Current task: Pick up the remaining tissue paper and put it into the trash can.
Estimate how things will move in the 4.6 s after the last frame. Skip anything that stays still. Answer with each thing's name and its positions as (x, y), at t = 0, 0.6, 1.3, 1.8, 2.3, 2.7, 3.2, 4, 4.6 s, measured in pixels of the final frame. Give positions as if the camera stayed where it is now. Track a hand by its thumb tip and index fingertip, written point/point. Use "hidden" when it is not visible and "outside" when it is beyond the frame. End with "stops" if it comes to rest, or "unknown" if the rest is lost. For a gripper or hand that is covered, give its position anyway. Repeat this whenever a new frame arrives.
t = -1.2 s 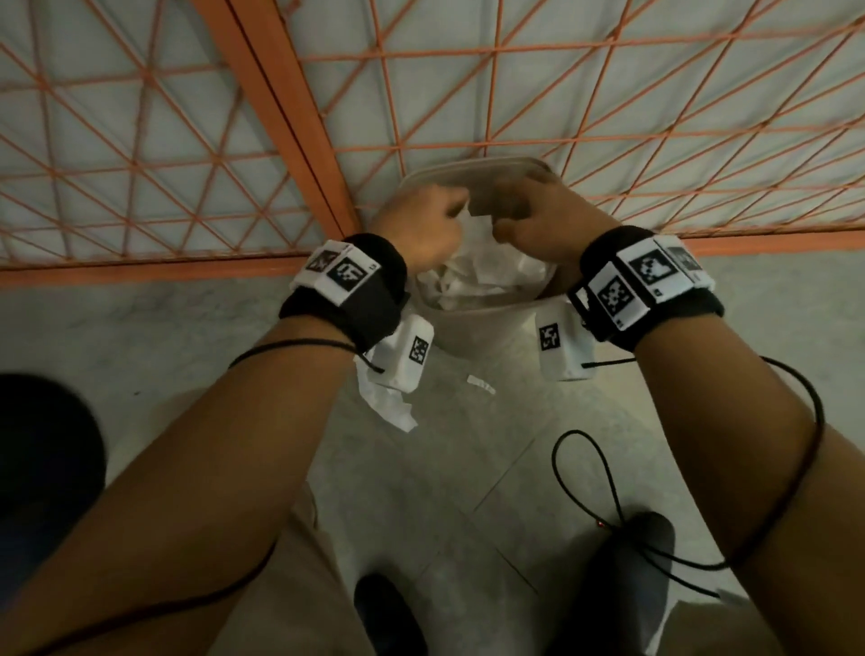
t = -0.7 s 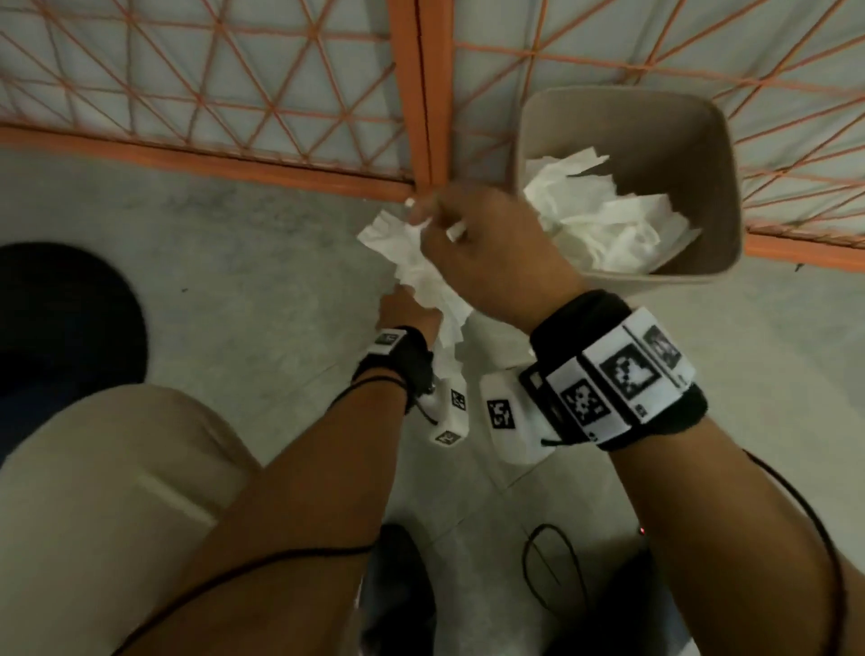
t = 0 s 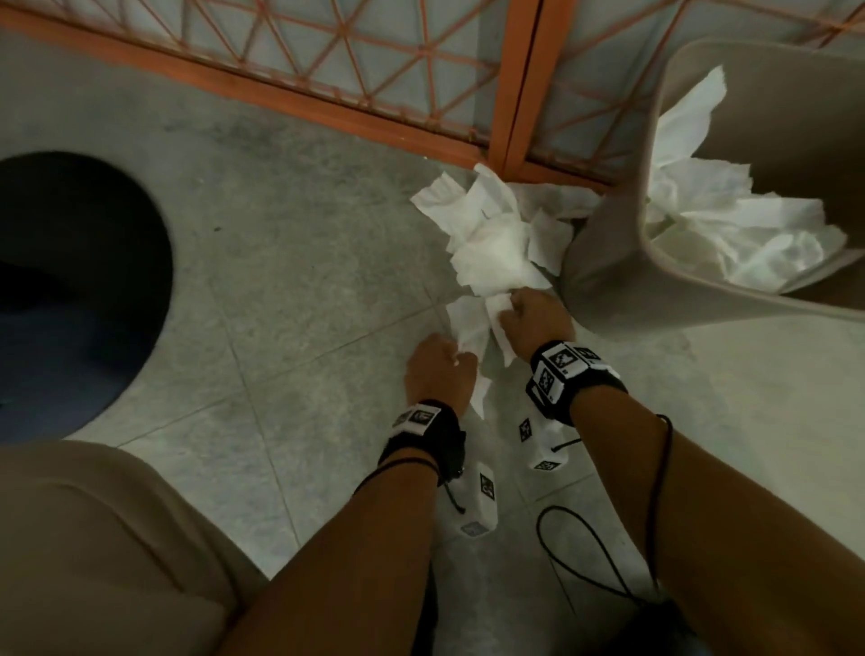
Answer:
small white tissue piece: (469, 331) (480, 195) hidden hidden hidden hidden hidden hidden hidden
crumpled white tissue wad: (495, 254) (495, 254) (495, 254) (495, 254) (497, 231) (506, 241) (476, 257) (798, 72) (674, 203)
left hand: (466, 352)/(461, 354) (488, 189)/(486, 202) outside (479, 162)/(481, 171) (479, 252)/(480, 210) (500, 259)/(492, 230) (451, 234)/(450, 242) outside (657, 65)/(730, 18)
right hand: (500, 312)/(508, 313) (545, 295)/(538, 350) outside (703, 98)/(661, 89) (499, 279)/(502, 227) (521, 273)/(519, 249) (549, 334)/(542, 321) outside outside

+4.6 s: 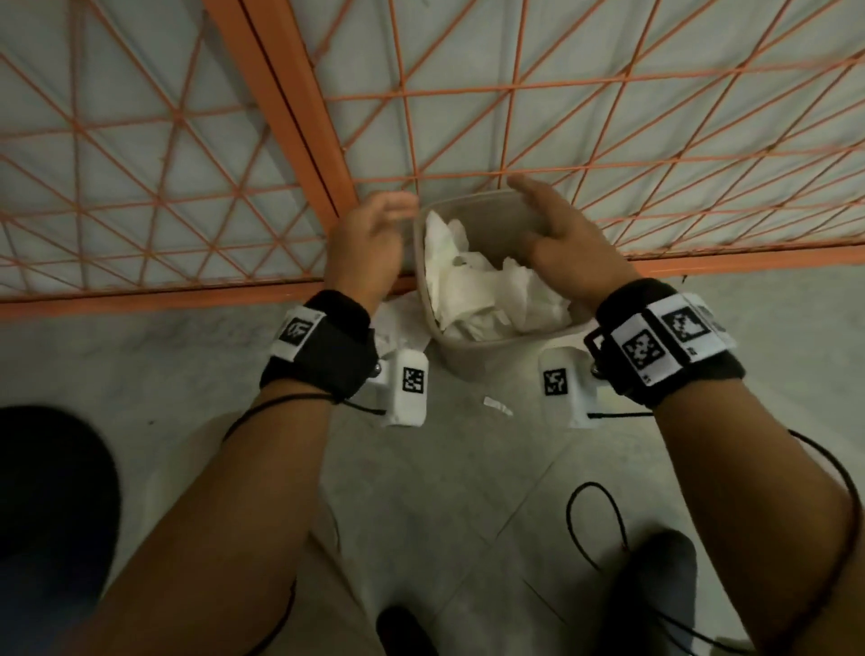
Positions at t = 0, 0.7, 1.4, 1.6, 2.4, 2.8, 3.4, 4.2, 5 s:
creased white tissue sheet: (397, 322) (364, 329) (379, 349) (347, 352) (444, 411) (438, 390) (464, 417) (564, 381) (520, 288)
long white tissue strip: (403, 309) (403, 309) (403, 309) (403, 309) (405, 322) (360, 305) (389, 399) (532, 376) hidden
left hand: (396, 237)/(420, 206) (392, 346)/(399, 325) (354, 331)/(353, 339) (279, 353)/(287, 347) (393, 340)/(389, 322) (349, 333)/(346, 334) (368, 385)/(367, 396) (521, 345)/(555, 331) (513, 282)/(521, 266)
right hand: (522, 243)/(506, 185) (409, 411)/(399, 389) (405, 388)/(397, 357) (396, 383)/(385, 360) (466, 434)/(455, 430) (456, 421)/(469, 442) (469, 435)/(482, 416) (588, 383)/(577, 374) (514, 255)/(516, 222)

